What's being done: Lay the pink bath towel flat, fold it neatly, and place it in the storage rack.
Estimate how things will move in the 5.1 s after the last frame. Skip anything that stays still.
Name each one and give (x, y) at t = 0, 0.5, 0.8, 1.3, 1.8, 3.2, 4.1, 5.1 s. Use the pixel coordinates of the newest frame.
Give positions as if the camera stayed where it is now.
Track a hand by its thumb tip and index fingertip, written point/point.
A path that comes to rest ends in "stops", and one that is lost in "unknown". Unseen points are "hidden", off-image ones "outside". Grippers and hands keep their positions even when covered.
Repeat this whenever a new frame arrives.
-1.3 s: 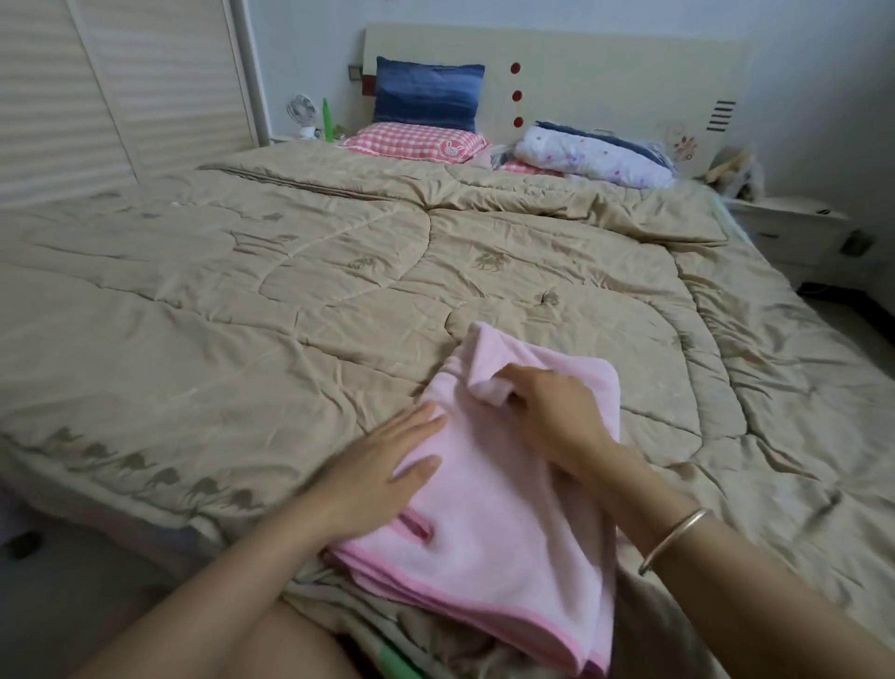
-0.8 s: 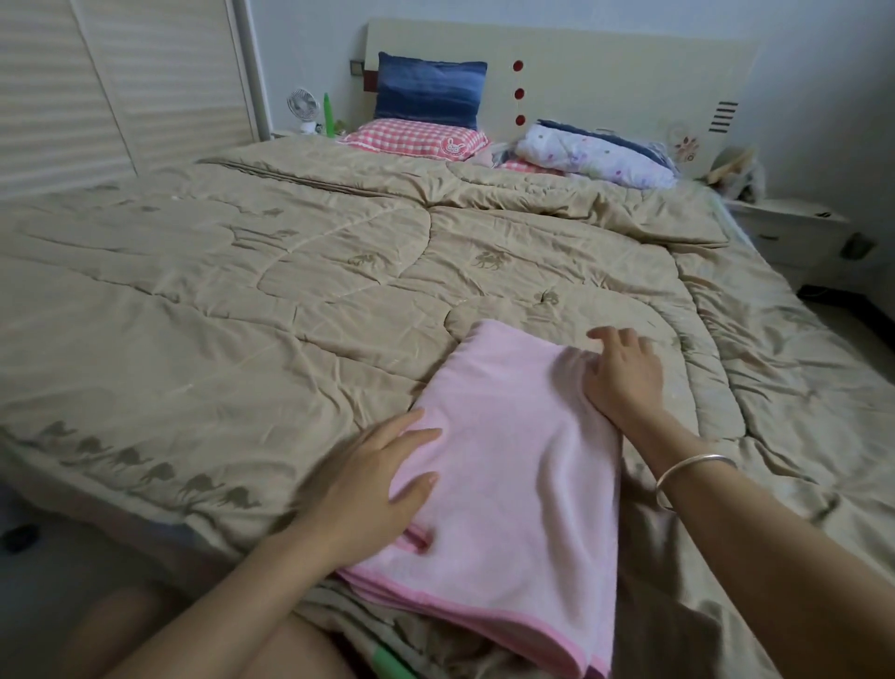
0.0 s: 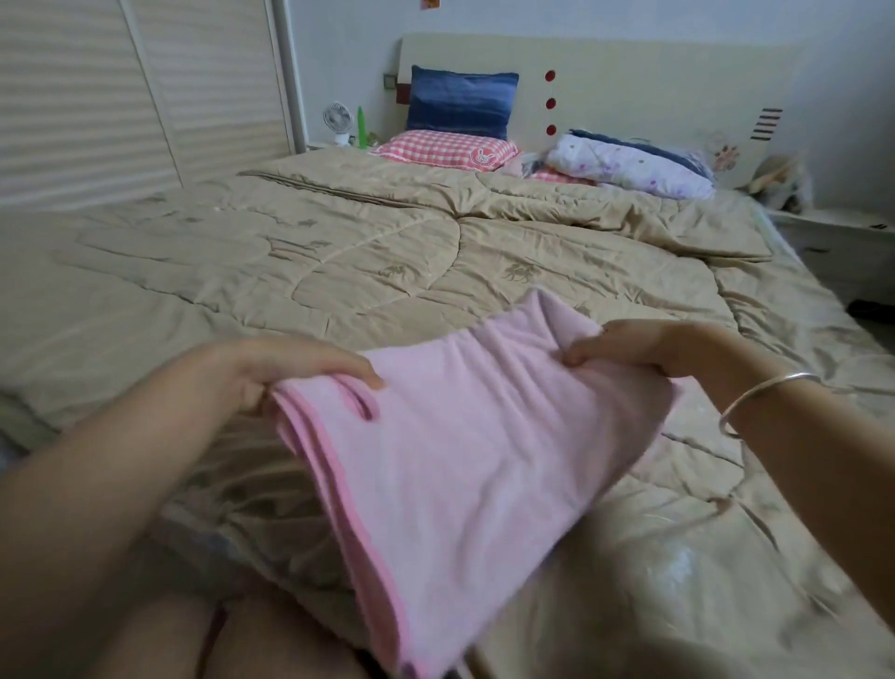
pink bath towel: (473, 455) (455, 438) (428, 414) (5, 417) outside outside outside hidden
left hand: (392, 398)/(375, 414) (323, 386)/(340, 423) (303, 378)/(309, 387) outside outside outside outside unknown
right hand: (558, 363)/(579, 367) (580, 413)/(572, 438) (535, 384)/(533, 379) (100, 311)/(98, 305) outside outside outside unknown

